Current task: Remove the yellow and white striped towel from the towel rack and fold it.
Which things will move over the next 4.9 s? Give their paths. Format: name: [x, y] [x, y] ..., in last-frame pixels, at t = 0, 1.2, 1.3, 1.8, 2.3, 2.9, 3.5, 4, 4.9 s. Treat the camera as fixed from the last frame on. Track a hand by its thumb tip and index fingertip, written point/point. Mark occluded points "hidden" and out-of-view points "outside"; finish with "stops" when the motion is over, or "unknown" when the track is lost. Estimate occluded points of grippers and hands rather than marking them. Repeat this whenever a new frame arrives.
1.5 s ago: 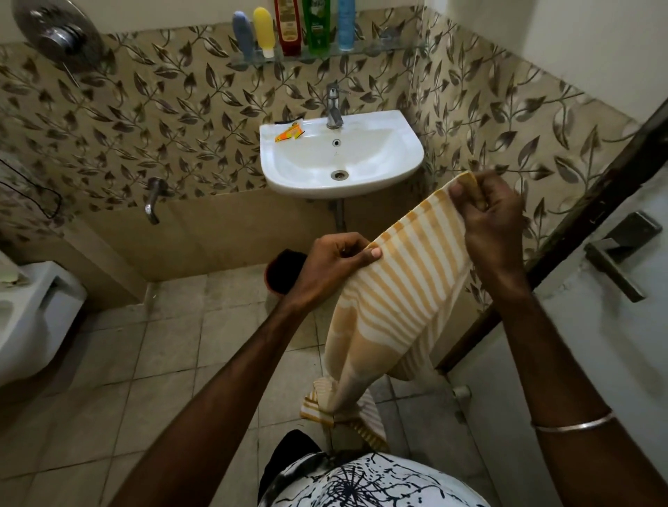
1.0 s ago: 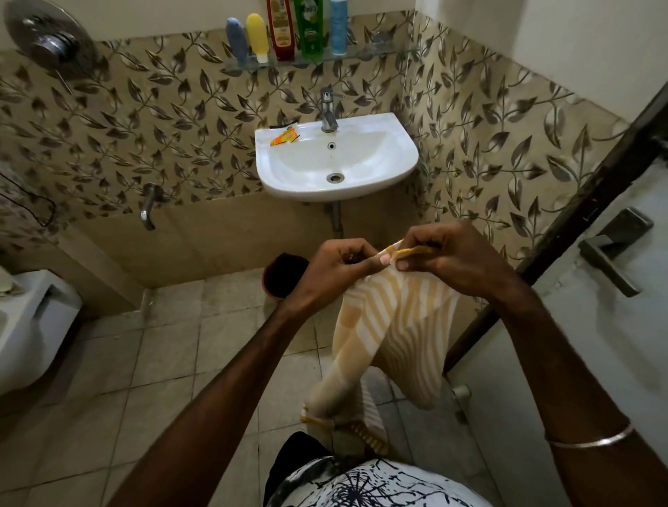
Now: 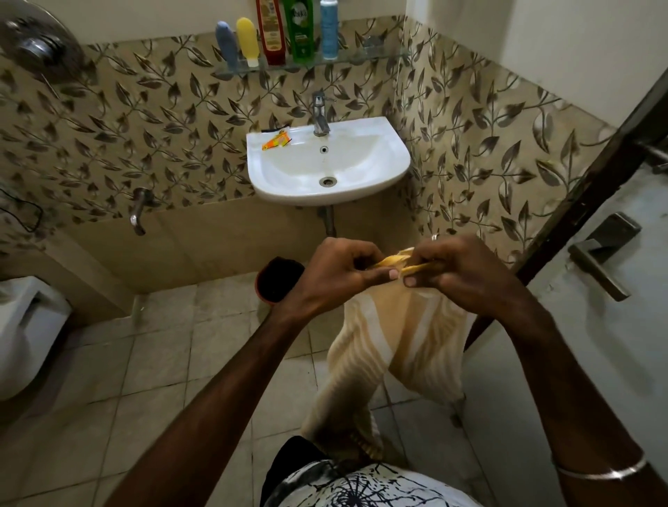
yellow and white striped towel: [386, 340] [389, 330] [389, 334] [400, 327] [386, 335] [389, 339] [381, 328] [370, 342] [373, 353]
left hand: [397, 271]/[388, 269] [392, 276]/[383, 266] [390, 281]/[380, 277] [385, 271]/[384, 267] [390, 272]/[381, 272] [387, 263]/[380, 266] [359, 278]/[354, 283] [376, 274]/[370, 273] [372, 275]/[365, 272]
right hand: [406, 283]/[409, 278] [408, 277]/[410, 271] [411, 269]/[412, 263] [429, 269]/[432, 262] [403, 269]/[408, 264] [398, 291]/[398, 286] [415, 245]/[421, 240] [375, 298]/[373, 291] [372, 301]/[367, 290]

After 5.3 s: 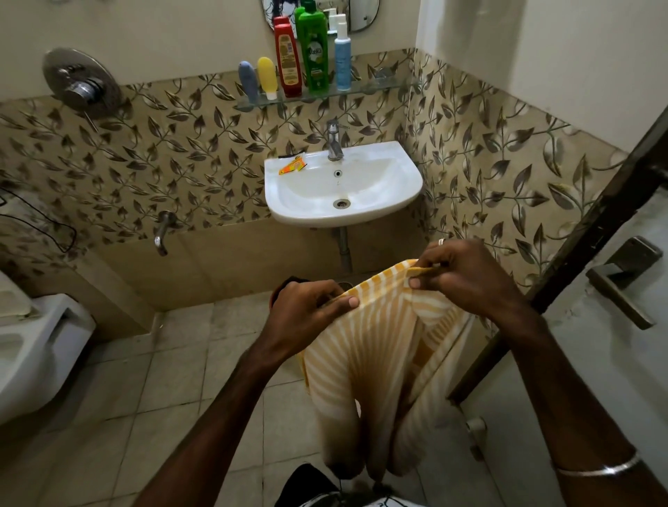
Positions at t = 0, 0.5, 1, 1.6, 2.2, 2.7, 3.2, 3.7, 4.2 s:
yellow and white striped towel: [381, 366] [373, 380] [379, 367] [387, 349] [370, 358] [370, 368] [370, 357] [361, 369] [360, 380]
left hand: [358, 296]/[348, 304] [369, 298]/[366, 295] [337, 303]/[342, 293] [357, 291]/[355, 292] [362, 295]/[356, 301] [363, 291]/[363, 291] [352, 295]/[346, 300] [360, 301]/[354, 305] [361, 303]/[354, 304]
right hand: [409, 285]/[410, 276] [375, 319]/[368, 308] [385, 296]/[386, 288] [410, 278]/[419, 277] [395, 289]/[397, 284] [377, 315]/[376, 312] [402, 281]/[407, 276] [378, 306]/[382, 303] [361, 319]/[370, 317]

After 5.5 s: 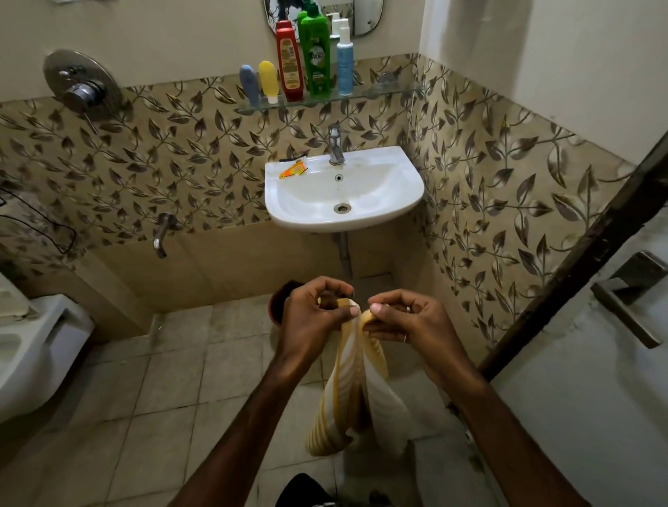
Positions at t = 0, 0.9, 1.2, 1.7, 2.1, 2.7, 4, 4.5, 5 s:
yellow and white striped towel: [357, 382] [359, 397] [371, 393] [362, 380] [346, 378] [346, 369] [339, 377] [355, 391] [348, 386]
left hand: [357, 311]/[351, 292] [362, 325]/[357, 298] [353, 321]/[358, 298] [341, 308]/[356, 294] [329, 300]/[346, 286] [306, 288]/[324, 275] [309, 300]/[307, 283] [360, 334]/[357, 318] [331, 310]/[330, 301]
right hand: [377, 312]/[373, 305] [351, 317]/[370, 291] [365, 296]/[369, 293] [367, 321]/[354, 313] [361, 305]/[354, 306] [367, 333]/[366, 331] [370, 323]/[367, 322] [366, 321]/[358, 324] [383, 319]/[375, 324]

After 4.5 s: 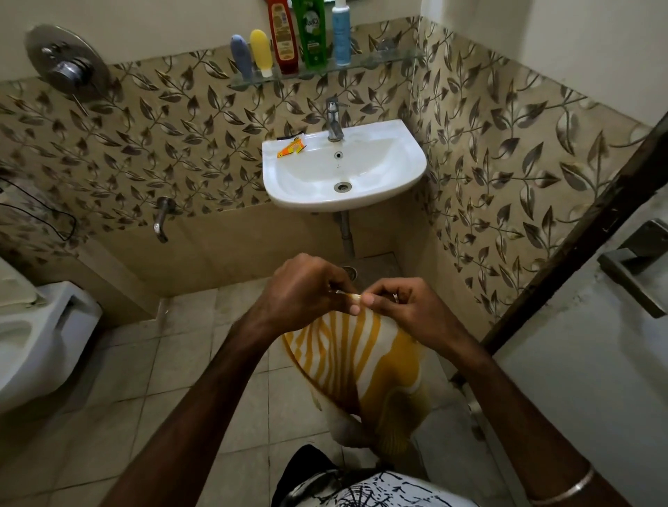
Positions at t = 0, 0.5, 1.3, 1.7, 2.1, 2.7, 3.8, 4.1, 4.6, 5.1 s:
yellow and white striped towel: [357, 366] [350, 361] [330, 354] [316, 357] [316, 359] [318, 353] [339, 366] [330, 355] [354, 373] [339, 359]
left hand: [361, 310]/[357, 294] [331, 287]/[330, 278] [308, 281]/[305, 272] [292, 287]/[290, 279] [276, 286]/[269, 276] [309, 316]/[306, 249] [315, 294]/[311, 288] [304, 294]/[299, 291] [357, 322]/[351, 304] [329, 293]/[321, 282]
right hand: [367, 297]/[359, 301] [384, 295]/[376, 301] [369, 308]/[354, 292] [347, 307]/[338, 308] [369, 314]/[362, 313] [353, 303]/[351, 300] [380, 316]/[369, 310] [371, 307]/[361, 311] [361, 307]/[355, 312] [402, 321]/[389, 322]

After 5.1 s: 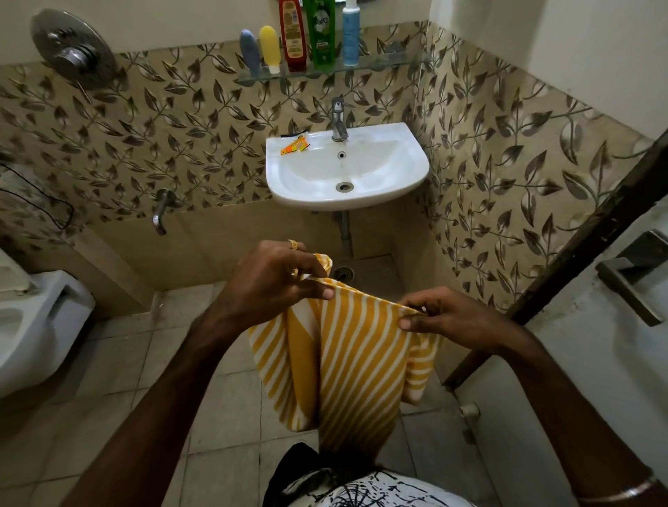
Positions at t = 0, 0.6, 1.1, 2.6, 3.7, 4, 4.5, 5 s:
yellow and white striped towel: [342, 355] [312, 333] [314, 336] [361, 360] [364, 372] [343, 346] [317, 312] [336, 321]
left hand: [336, 289]/[327, 278] [287, 274]/[279, 261] [285, 275]/[278, 261] [339, 275]/[339, 262] [352, 276]/[357, 264] [318, 250]/[325, 237] [243, 234]/[251, 210] [245, 248]/[250, 242]
right hand: [405, 320]/[392, 320] [421, 314]/[411, 292] [428, 294]/[432, 290] [367, 296]/[369, 292] [362, 289]/[358, 286] [375, 312]/[366, 309] [413, 291]/[401, 254] [415, 307]/[363, 270]

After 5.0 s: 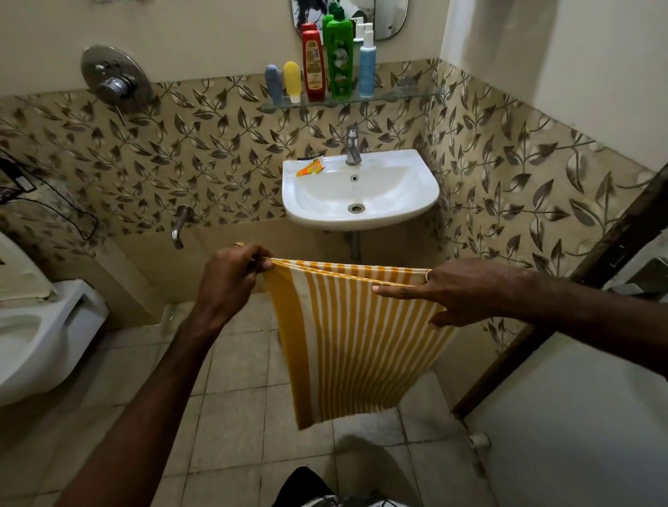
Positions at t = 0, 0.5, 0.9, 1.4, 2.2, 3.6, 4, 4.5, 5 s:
yellow and white striped towel: [350, 335] [375, 349] [375, 331] [377, 330] [374, 299] [331, 267] [345, 278] [359, 274] [365, 248]
left hand: [266, 262]/[271, 255] [278, 270]/[283, 263] [343, 282]/[342, 271] [402, 275]/[392, 254] [359, 230]/[369, 219] [304, 140]/[295, 136] [235, 141]/[291, 166] [312, 211]/[338, 203] [347, 171]/[342, 167]
right hand: [426, 323]/[376, 286] [414, 307]/[382, 265] [372, 250]/[389, 231] [381, 254]/[386, 241] [398, 201]/[403, 139] [384, 281]/[370, 282] [388, 212]/[375, 229] [420, 195]/[385, 188] [417, 151]/[400, 157]

